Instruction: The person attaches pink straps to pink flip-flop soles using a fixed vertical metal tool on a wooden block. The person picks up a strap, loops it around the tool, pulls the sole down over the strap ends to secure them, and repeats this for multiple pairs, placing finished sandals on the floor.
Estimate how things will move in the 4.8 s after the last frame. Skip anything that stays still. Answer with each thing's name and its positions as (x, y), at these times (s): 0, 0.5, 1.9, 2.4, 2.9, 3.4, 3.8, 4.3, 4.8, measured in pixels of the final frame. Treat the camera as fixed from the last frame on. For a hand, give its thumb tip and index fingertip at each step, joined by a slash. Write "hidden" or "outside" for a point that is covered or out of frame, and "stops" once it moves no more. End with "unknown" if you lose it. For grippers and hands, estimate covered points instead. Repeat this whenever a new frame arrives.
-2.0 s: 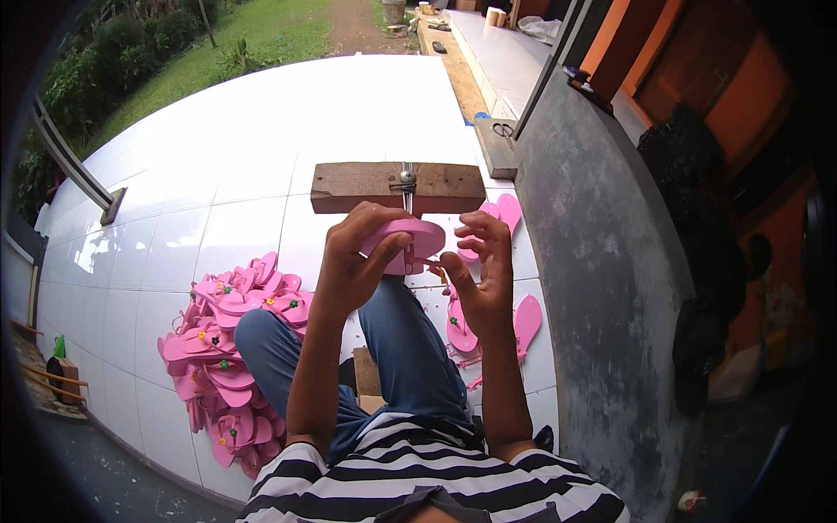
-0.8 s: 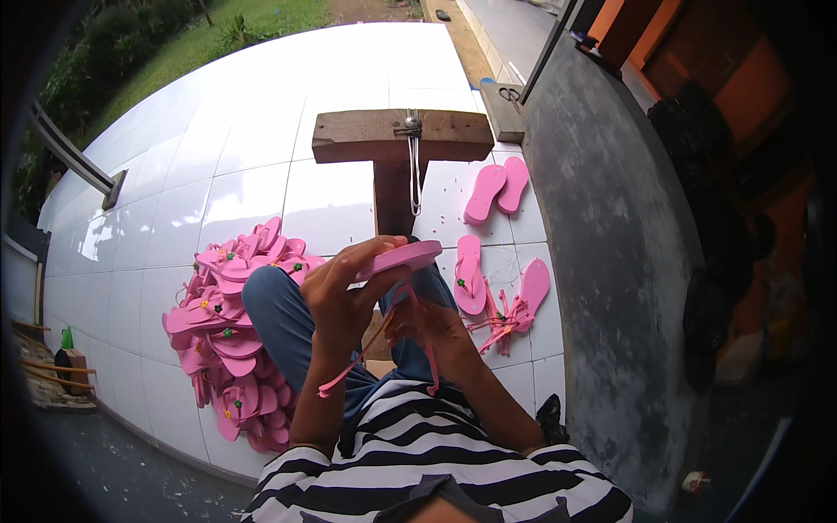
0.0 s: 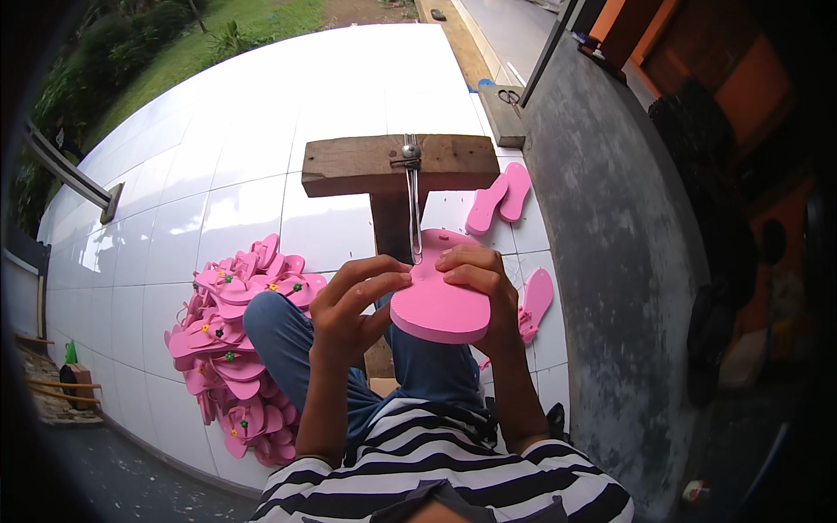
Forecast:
pink flip-flop with yellow flower: (441, 288) (443, 243) (430, 193) (430, 193) (430, 193) (430, 193) (429, 192) (444, 221) (438, 223)
pink strap with yellow flower: (427, 345) (448, 327) (423, 274) (419, 288) (421, 323) (423, 293) (424, 259) (426, 296) (412, 324)
left hand: (409, 295)/(406, 276) (416, 255)/(402, 236) (369, 313)/(371, 306) (377, 317)/(377, 305) (422, 338)/(421, 323) (340, 194)/(345, 181) (418, 155)/(408, 143) (414, 221)/(413, 205) (433, 193)/(451, 190)
right hand: (432, 302)/(450, 273) (431, 270)/(460, 224) (488, 311)/(489, 302) outside (421, 350)/(413, 326) (432, 264)/(440, 248) (421, 265)/(435, 256) (459, 251)/(477, 229) (422, 214)/(418, 177)

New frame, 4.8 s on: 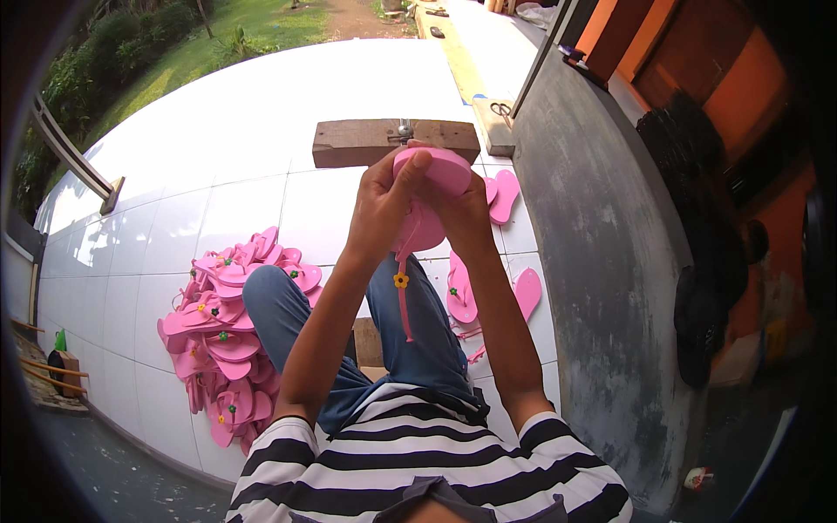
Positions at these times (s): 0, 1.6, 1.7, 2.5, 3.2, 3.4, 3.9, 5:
pink flip-flop with yellow flower: (426, 194) (390, 291) (385, 284) (394, 262) (396, 182) (397, 168) (386, 177) (389, 178)
pink strap with yellow flower: (402, 280) (399, 356) (406, 361) (391, 314) (373, 256) (368, 246) (372, 265) (402, 236)
left hand: (422, 156)/(437, 162) (377, 257)/(375, 243) (368, 248)/(366, 236) (421, 270)/(384, 239) (415, 176)/(370, 136) (408, 157)/(368, 112) (405, 321)/(404, 300) (373, 123)/(369, 114)
right hand: (412, 181)/(409, 153) (382, 326)/(393, 324) (381, 331)/(392, 330) (419, 256)/(432, 231) (416, 202)/(425, 196) (416, 189)/(436, 190) (379, 334)/(380, 326) (429, 219)/(410, 233)

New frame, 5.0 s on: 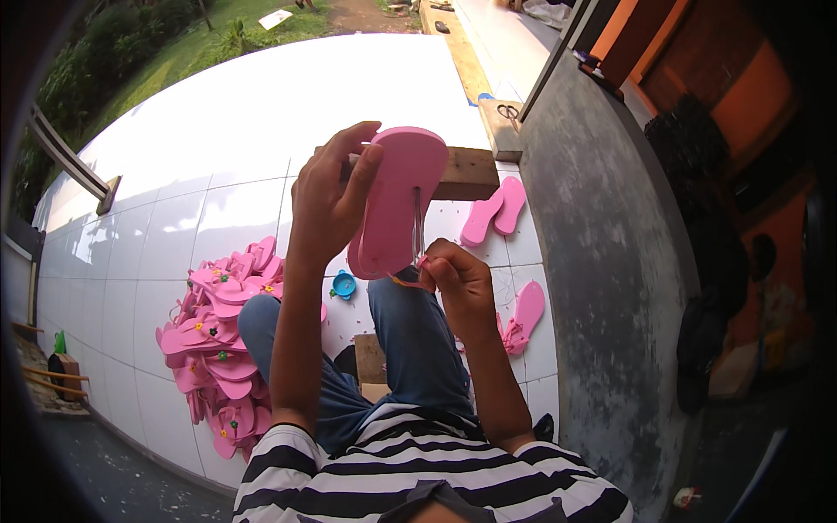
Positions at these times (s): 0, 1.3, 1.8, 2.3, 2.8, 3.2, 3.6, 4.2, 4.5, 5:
pink flip-flop with yellow flower: (395, 200) (403, 292) (390, 338) (294, 299) (327, 310) (340, 295) (355, 297) (344, 307) (311, 301) (197, 325)
pink strap with yellow flower: (411, 278) hidden (423, 392) (288, 272) (319, 274) (334, 263) (358, 282) (310, 302) (275, 315) (171, 319)
pink flip-flop with green flower: (464, 298) (464, 298) (464, 298) (468, 293) (499, 283) (428, 341) (380, 337) (328, 316) (294, 321) (189, 317)
left hand: (379, 149)/(374, 135) (414, 311)/(395, 292) (390, 320)/(384, 304) (237, 346)/(242, 330) (300, 361)/(303, 345) (350, 357)/(332, 334) (382, 377)/(349, 347) (355, 403)/(335, 361) (336, 381)/(329, 353) (207, 334)/(199, 330)
right hand: (440, 263)/(419, 273) (440, 299)/(424, 277) (411, 345)/(413, 304) (454, 324)/(486, 310) (486, 321)/(493, 312) (431, 427)/(462, 361) (389, 413)/(414, 357) (350, 391)/(371, 329) (332, 397)/(342, 338) (446, 334)/(449, 315)

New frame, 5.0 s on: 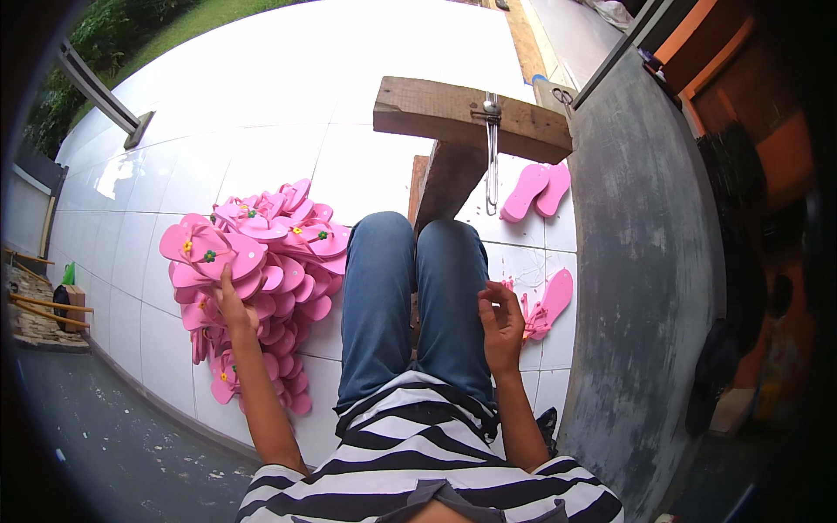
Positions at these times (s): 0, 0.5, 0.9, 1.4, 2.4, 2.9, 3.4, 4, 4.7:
pink strap with yellow flower: (188, 248) (207, 243) stops
pink flip-flop with green flower: (209, 248) (229, 248) stops
pink flip-flop sole: (524, 191) (524, 191) (524, 191) (524, 191) (514, 209) (515, 200) (497, 277) (506, 186) (495, 138)
left hand: (225, 269)/(217, 265) (271, 299)/(282, 293) (329, 285)/(311, 262) (358, 276)/(355, 260) (359, 277)/(359, 264) (368, 280)/(365, 265) (480, 303)/(481, 283) (485, 256)/(474, 222) (482, 143)/(477, 87)
right hand: (482, 302)/(488, 284) (535, 307)/(558, 315) (533, 308)/(558, 320) (531, 281)/(563, 265) (504, 210)/(528, 204) (529, 214)/(516, 211) (463, 340)/(507, 296) (491, 251)/(512, 224) (549, 239)/(563, 240)

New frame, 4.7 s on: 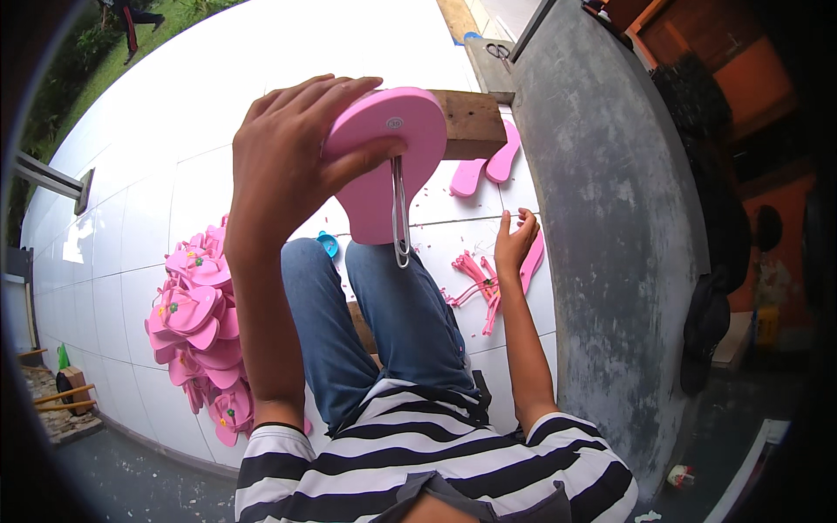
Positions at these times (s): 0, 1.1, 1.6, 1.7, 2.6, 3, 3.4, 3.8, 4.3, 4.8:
pink flip-flop sole: (530, 259) (430, 312) (418, 280) (415, 278) (395, 177) stops
pink strap with yellow flower: hidden hidden hidden hidden (487, 299) (500, 285) (506, 278) (532, 267) (558, 277) (529, 266)
pink strap with green flower: hidden hidden hidden hidden (496, 303) (504, 289) (509, 281) (537, 269) (574, 270) (547, 257)
left hand: (389, 153)/(369, 85) (404, 335)/(402, 319) (401, 286)/(380, 262) (400, 281)/(372, 254) (381, 256)/(362, 221) (215, 148)/(217, 109) (341, 98)/(339, 58) (363, 79)/(341, 68) (415, 309)/(417, 310) (512, 282)/(510, 274)
right hand: (506, 213)/(521, 211) (410, 309)/(469, 270) (420, 292)/(451, 263) (416, 288)/(449, 243) (388, 253)/(404, 224) (488, 224)/(480, 220) (495, 286)/(508, 279) (543, 275)/(547, 266) (597, 274)/(590, 266) (572, 264)/(569, 246)

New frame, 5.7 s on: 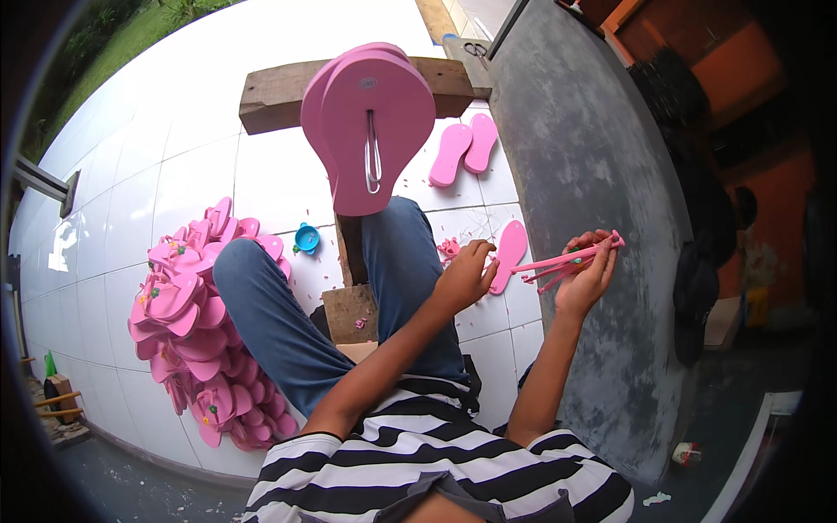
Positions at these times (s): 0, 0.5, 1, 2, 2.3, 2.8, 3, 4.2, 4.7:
pink flip-flop sole: (371, 131) (371, 131) (371, 131) (371, 128) (370, 130) (367, 135) (381, 131) (396, 206) (395, 293)
pink strap with yellow flower: (569, 258) (476, 288) (393, 275) (349, 376) stops
pink strap with green flower: (574, 263) (487, 288) (486, 288) (418, 191) (406, 195) (390, 199) (394, 177) hidden hidden
left hand: (500, 263)/(495, 249) (485, 277)/(482, 278) (413, 260)/(424, 275) (312, 118)/(313, 85) (344, 95)/(351, 55) (354, 111)/(363, 67) (379, 122)/(371, 84) (375, 205)/(369, 184) (384, 274)/(372, 252)
right hand: (612, 241)/(597, 233) (492, 248)/(474, 241) (455, 247)/(445, 269) (412, 194)/(405, 181) (403, 206)/(405, 184) (393, 213)/(399, 200) (411, 198)/(402, 181) (385, 214)/(409, 192) (399, 289)/(429, 267)

